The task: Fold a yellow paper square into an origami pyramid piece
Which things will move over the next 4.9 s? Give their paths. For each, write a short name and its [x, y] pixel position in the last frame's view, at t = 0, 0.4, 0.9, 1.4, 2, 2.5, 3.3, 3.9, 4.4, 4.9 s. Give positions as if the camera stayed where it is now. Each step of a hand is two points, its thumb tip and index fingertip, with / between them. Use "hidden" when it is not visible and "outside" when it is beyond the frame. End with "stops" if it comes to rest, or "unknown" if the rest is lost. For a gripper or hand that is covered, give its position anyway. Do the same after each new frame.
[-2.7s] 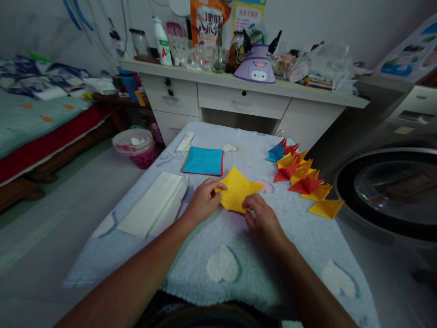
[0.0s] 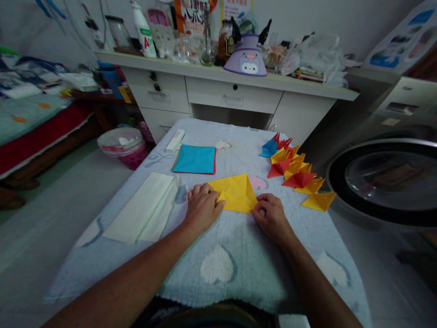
left hand: [223, 202]/[216, 205] [221, 203]/[231, 192] [235, 220]/[243, 212] [229, 218]/[236, 213] [211, 218]/[216, 217] [207, 212]/[208, 216] [216, 191]/[225, 178] [217, 190]/[224, 190] [221, 194]/[229, 189] [215, 198]/[227, 198]
right hand: [254, 209]/[255, 214] [254, 210]/[256, 213] [251, 209]/[256, 208] [251, 209]/[259, 202] [263, 211]/[263, 200] [267, 212]/[264, 200] [255, 212]/[251, 205] [265, 203]/[262, 201] [255, 209]/[252, 189] [261, 208]/[255, 206]

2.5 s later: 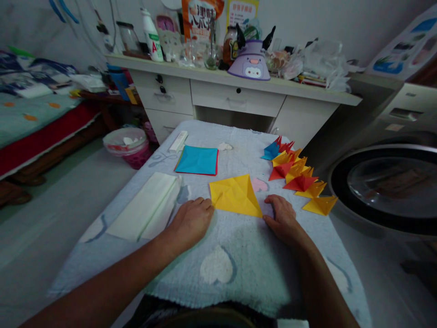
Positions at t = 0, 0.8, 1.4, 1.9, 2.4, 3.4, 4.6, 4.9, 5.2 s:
left hand: [208, 213]/[209, 217] [218, 192]/[227, 180] [218, 192]/[226, 191] [222, 195]/[230, 191] [216, 199]/[228, 199] [229, 214]/[231, 213] [227, 202]/[221, 205] [225, 201]/[225, 194] [234, 215]/[245, 211]
right hand: [267, 215]/[265, 202] [256, 215]/[252, 207] [266, 205]/[263, 203] [256, 211]/[253, 191] [261, 210]/[255, 209] [262, 211]/[259, 212] stops

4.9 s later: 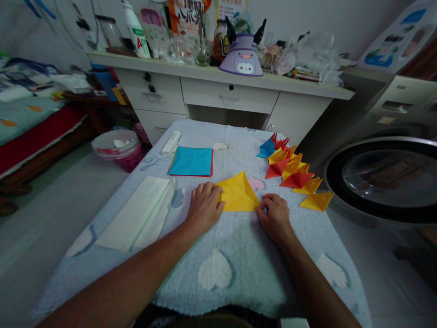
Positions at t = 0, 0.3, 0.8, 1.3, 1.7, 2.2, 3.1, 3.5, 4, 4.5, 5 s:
left hand: [222, 202]/[222, 194] [232, 216]/[242, 211] [239, 229]/[244, 212] [236, 232]/[240, 214] [236, 232]/[240, 216] [245, 236]/[250, 214] [247, 236]/[252, 212] [247, 236]/[251, 211] [246, 236]/[250, 212] [237, 231]/[239, 211] [220, 212]/[216, 219]
right hand: [259, 207]/[259, 209] [258, 207]/[259, 209] [251, 208]/[259, 208] [257, 208]/[263, 207] [261, 210]/[261, 206] [261, 209]/[259, 208] [259, 207]/[260, 209] [256, 208]/[261, 209] [258, 207]/[262, 208] [263, 207]/[266, 207] [267, 207]/[271, 207]

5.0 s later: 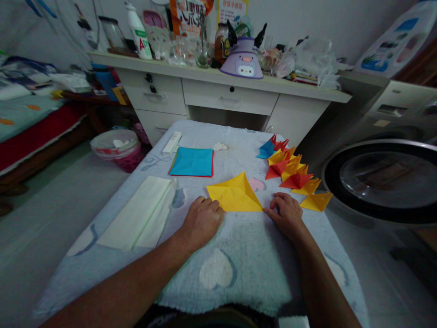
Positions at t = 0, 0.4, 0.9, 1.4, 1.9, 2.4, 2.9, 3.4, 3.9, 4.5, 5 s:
left hand: [221, 212]/[217, 219] [213, 195]/[217, 193] [211, 194]/[221, 188] [208, 195]/[220, 191] [212, 204]/[224, 194] [208, 218]/[230, 201] [218, 212]/[228, 211] [223, 210]/[222, 210] [224, 203]/[218, 207] [224, 201]/[216, 203] [225, 205]/[233, 201]
right hand: [267, 208]/[271, 208] [275, 200]/[276, 198] [239, 210]/[232, 195] [240, 211]/[231, 206] [255, 217]/[251, 219] [257, 216]/[253, 217] [257, 215]/[253, 214] [256, 215]/[252, 217] [255, 213]/[253, 216] stops

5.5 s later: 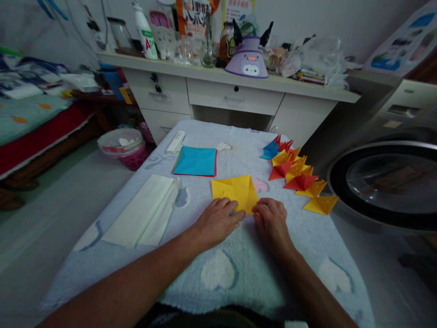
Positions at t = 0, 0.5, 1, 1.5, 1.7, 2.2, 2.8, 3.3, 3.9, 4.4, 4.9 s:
left hand: [239, 225]/[244, 215] [236, 225]/[237, 215] [222, 224]/[221, 215] [221, 223]/[217, 213] [219, 223]/[216, 214] [219, 219]/[215, 213] [215, 214]/[214, 215] [210, 212]/[216, 189] [209, 204]/[219, 181] [217, 204]/[220, 205] [230, 222]/[229, 222]
right hand: [256, 214]/[252, 211] [248, 220]/[240, 213] [238, 228]/[235, 211] [257, 233]/[254, 218] [265, 236]/[260, 219] [268, 226]/[264, 223] [238, 208]/[237, 192] [242, 207]/[236, 206] [253, 204]/[246, 202] [260, 211]/[255, 209] [255, 221]/[251, 220]

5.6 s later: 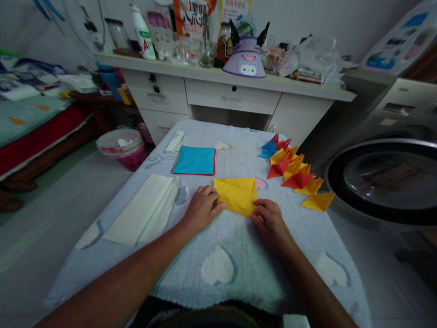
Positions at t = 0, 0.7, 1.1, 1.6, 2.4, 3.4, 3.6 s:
left hand: [223, 205]/[220, 205] [223, 204]/[228, 197] [226, 214]/[231, 211] [216, 212]/[218, 212] [211, 210]/[213, 213] [207, 203]/[217, 191] [207, 203]/[218, 187]
right hand: [254, 216]/[252, 219] [254, 214]/[251, 210] [240, 224]/[232, 214] [247, 229]/[242, 218] [269, 236]/[262, 225] [238, 212]/[234, 202] [241, 208]/[238, 211]

